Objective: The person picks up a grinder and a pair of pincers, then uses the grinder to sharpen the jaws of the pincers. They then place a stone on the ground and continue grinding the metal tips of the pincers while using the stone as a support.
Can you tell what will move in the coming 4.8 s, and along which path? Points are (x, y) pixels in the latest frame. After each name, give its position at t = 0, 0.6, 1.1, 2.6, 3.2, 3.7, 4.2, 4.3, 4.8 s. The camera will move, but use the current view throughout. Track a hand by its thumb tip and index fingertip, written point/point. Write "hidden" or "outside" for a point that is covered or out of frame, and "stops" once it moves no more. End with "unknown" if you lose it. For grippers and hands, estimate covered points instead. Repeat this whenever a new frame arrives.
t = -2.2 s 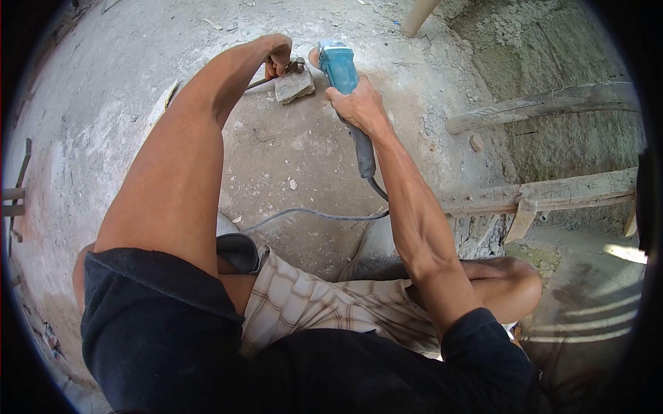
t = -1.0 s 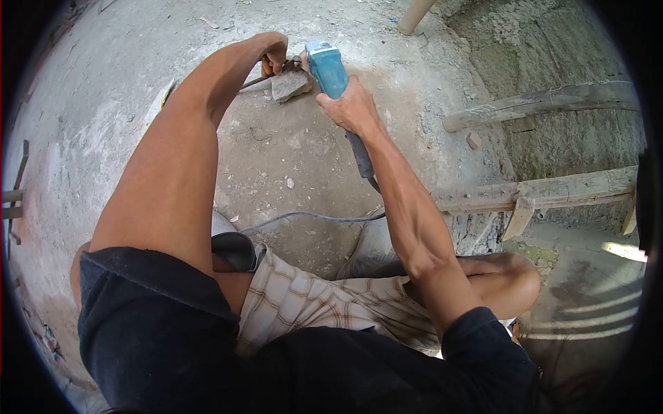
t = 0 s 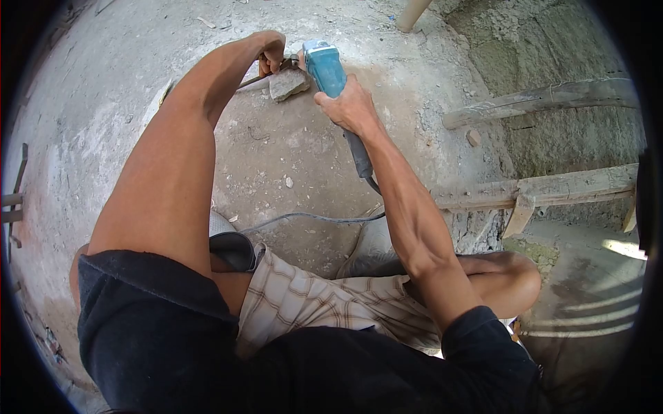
teal angle grinder: (335, 89) (361, 84) (380, 87) (370, 97) (370, 97) (374, 102) (363, 101) (360, 99) (345, 94)
long-handled steel pincers: (265, 76) (264, 79) (265, 38) (256, 44) (260, 50) (276, 60) (262, 47) (260, 39) (262, 20)
left hand: (272, 74)/(269, 67) (274, 76)/(268, 67) (276, 40)/(263, 41) (269, 32)/(267, 47) (274, 40)/(271, 53) (282, 55)/(282, 58) (273, 46)/(275, 44) (275, 42)/(274, 40) (279, 28)/(277, 25)
right hand: (319, 99)/(347, 85) (349, 77)/(353, 85) (380, 75)/(373, 83) (371, 85)/(364, 95) (372, 87)/(365, 95) (381, 96)/(366, 99) (363, 88)/(352, 97) (359, 87)/(350, 93) (343, 88)/(334, 85)

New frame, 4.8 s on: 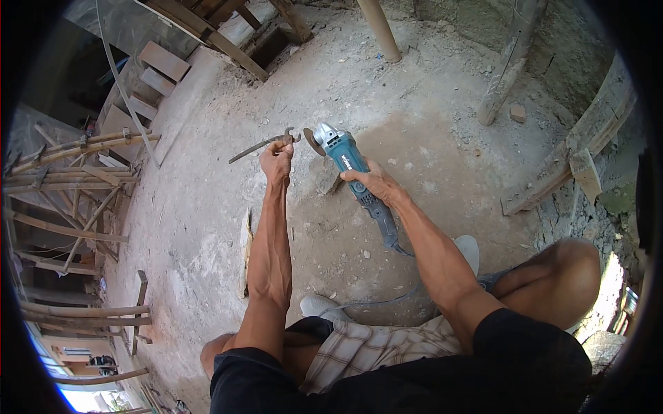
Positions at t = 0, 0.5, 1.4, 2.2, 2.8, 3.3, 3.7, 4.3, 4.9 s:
long-handled steel pincers: (275, 148) (271, 136) (274, 135) (276, 136) (276, 134) (277, 124) stops
left hand: (290, 146)/(288, 144) (290, 136)/(286, 132) (292, 138)/(288, 134) (292, 140)/(289, 137) (293, 138)/(289, 135) (296, 131)/(293, 127) stops
right hand: (345, 178)/(350, 170) (350, 165)/(350, 175) (349, 171)/(347, 183) (348, 174)/(347, 186) (356, 168)/(353, 182) (352, 154)/(348, 166) (348, 156)/(346, 165) stops

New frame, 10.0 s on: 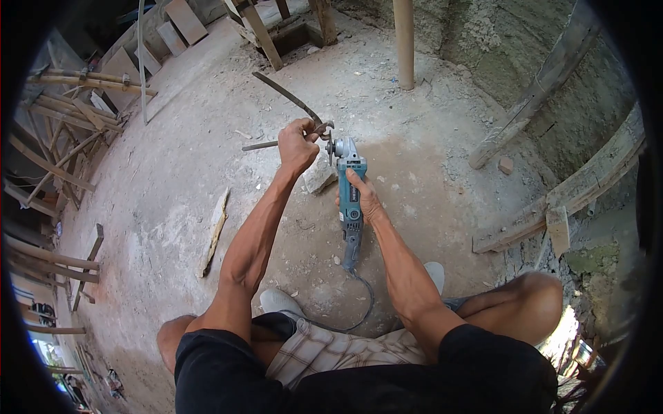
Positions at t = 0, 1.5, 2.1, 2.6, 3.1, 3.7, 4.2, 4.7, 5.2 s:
teal angle grinder: (350, 193) (378, 185) (383, 184) (367, 182) (353, 185) (351, 181) (350, 184) stops
long-handled steel pincers: (300, 119) (297, 181) (296, 176) (273, 166) (265, 145) (270, 128) stops
left hand: (314, 137)/(313, 131) (303, 168)/(297, 172) (291, 165)/(287, 169) (272, 153)/(280, 156) (279, 143)/(282, 140) (290, 133)/(291, 127) (292, 136)/(292, 132) stops
right hand: (351, 170)/(343, 180) (390, 157)/(373, 174) (397, 156)/(379, 172) (368, 154)/(360, 169) (347, 161)/(345, 169) (347, 159)/(343, 170) (346, 160)/(341, 173) stops

